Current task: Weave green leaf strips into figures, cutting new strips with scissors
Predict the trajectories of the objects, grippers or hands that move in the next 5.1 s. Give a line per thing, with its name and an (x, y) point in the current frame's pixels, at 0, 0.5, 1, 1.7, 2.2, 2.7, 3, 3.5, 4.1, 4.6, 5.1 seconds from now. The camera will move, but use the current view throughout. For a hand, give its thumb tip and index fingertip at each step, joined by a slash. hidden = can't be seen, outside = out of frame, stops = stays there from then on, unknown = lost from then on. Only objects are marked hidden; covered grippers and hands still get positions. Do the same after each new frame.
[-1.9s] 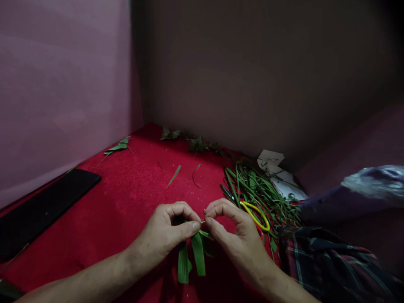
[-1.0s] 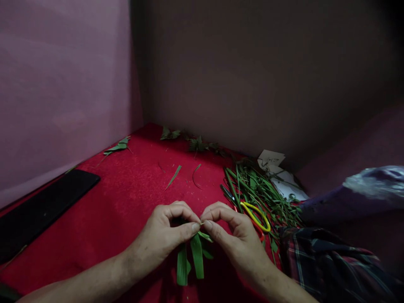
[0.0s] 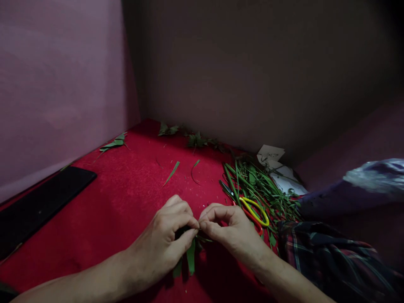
woven green leaf figure with long blades: (191, 242) (194, 240) (194, 234) (194, 233) (194, 234) (194, 235) (193, 235) (194, 236) (193, 238) (191, 238) (189, 238)
left hand: (196, 228)/(200, 239) (198, 224)/(203, 233) (198, 219)/(200, 227) (199, 219)/(203, 219) (198, 218)/(201, 224) (198, 218)/(200, 224) (197, 218)/(200, 223) (198, 218)/(201, 226) (199, 218)/(203, 225) (198, 219)/(203, 227) (198, 219)/(201, 229)
right hand: (200, 225)/(205, 235) (203, 221)/(204, 225) (204, 218)/(205, 222) (203, 216)/(205, 222) (204, 218)/(205, 225) (207, 220)/(204, 224) (208, 220)/(204, 225) (208, 220)/(204, 222) (208, 221)/(203, 221) (207, 221)/(202, 222) (206, 222)/(201, 225)

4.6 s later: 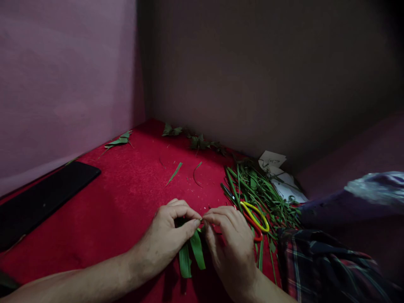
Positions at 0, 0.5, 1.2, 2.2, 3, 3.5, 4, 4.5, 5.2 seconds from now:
left hand: (200, 220)/(205, 229) (200, 220)/(203, 230) (199, 221)/(201, 231) (201, 221)/(200, 228) (201, 220)/(198, 221) (202, 219)/(207, 216) (200, 217)/(204, 218) (201, 219)/(205, 223) (201, 219)/(204, 222)
right hand: (210, 222)/(204, 223) (208, 224)/(203, 227) (207, 224)/(202, 229) (205, 222)/(203, 229) (207, 223)/(200, 226) (205, 220)/(201, 227) (207, 221)/(204, 225) (203, 224)/(202, 233) (205, 221)/(207, 230)

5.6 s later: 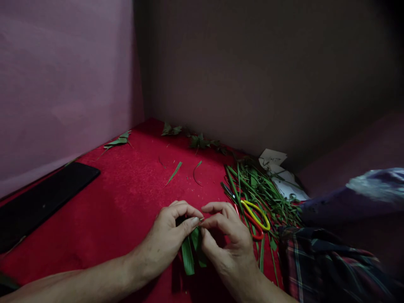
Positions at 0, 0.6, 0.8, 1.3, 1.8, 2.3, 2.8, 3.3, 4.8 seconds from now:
right hand: (205, 227)/(200, 231) (208, 229)/(204, 232) (209, 226)/(206, 230) (209, 224)/(205, 228) (209, 228)/(203, 232) (211, 231)/(204, 237) (210, 228)/(208, 224) (212, 225)/(205, 225) (211, 229)/(205, 232)

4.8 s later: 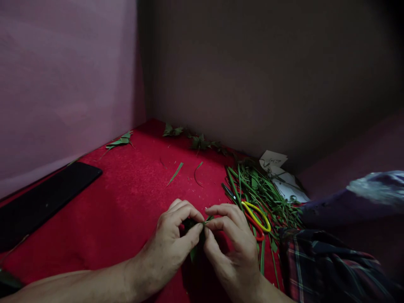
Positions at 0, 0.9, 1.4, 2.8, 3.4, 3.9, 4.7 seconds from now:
woven green leaf figure with long blades: (199, 234) (202, 231) (195, 231) (204, 208) (205, 209) (210, 200) (193, 218)
left hand: (201, 225)/(204, 230) (200, 217)/(201, 222) (198, 220)/(204, 225) (190, 206)/(186, 217) (189, 202)/(182, 212) (174, 183)/(172, 195) (195, 201)/(195, 206)
right hand: (212, 230)/(207, 233) (224, 212)/(218, 214) (206, 225)/(204, 226) (217, 212)/(216, 216) (217, 214)/(216, 218) (220, 207)/(221, 216) (221, 207)/(213, 217)

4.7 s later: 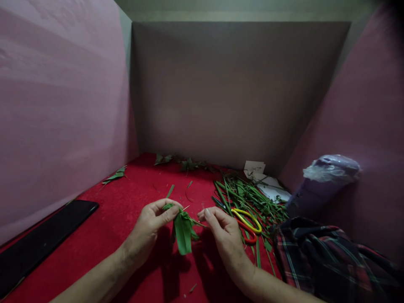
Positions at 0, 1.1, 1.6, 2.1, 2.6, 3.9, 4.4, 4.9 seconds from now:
woven green leaf figure with long blades: (182, 224) (182, 224) (185, 222) (188, 228) stops
left hand: (181, 207)/(183, 213) (182, 203)/(182, 218) (183, 209)/(182, 218) (188, 218)/(185, 227) (193, 219)/(188, 224) (192, 233)/(190, 225) (194, 233)/(186, 230) (193, 232)/(188, 230)
right hand: (206, 211)/(202, 223) (190, 227)/(194, 243) (199, 214)/(189, 226) (192, 226)/(193, 230) (198, 224)/(196, 231) (195, 230)/(190, 234) (189, 235)/(192, 242) (193, 231)/(196, 240)

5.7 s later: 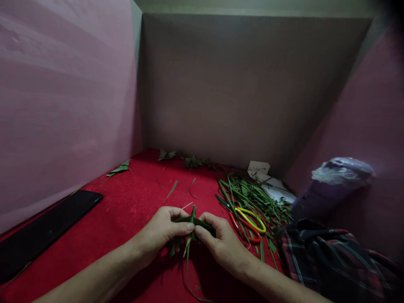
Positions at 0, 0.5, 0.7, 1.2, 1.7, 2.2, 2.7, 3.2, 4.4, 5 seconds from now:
woven green leaf figure with long blades: (192, 225) (198, 234) (200, 236) (200, 237) (200, 238) (200, 239) (201, 237) (192, 226) (195, 229) (196, 232)
left hand: (196, 225)/(192, 229) (198, 238)/(194, 239) (199, 242)/(196, 244) (201, 244)/(198, 244) (201, 245)/(201, 245) (201, 245)/(198, 246) (201, 245)/(201, 243) (198, 227)/(189, 229) (196, 215)/(189, 228) (197, 223)/(190, 227)
right hand: (195, 227)/(197, 236) (203, 222)/(198, 214) (203, 225)/(200, 218) (203, 225)/(201, 222) (203, 226)/(202, 224) (206, 227)/(203, 224) (204, 223)/(202, 219) (194, 223)/(196, 226) (201, 218)/(206, 226) (200, 222)/(203, 230)

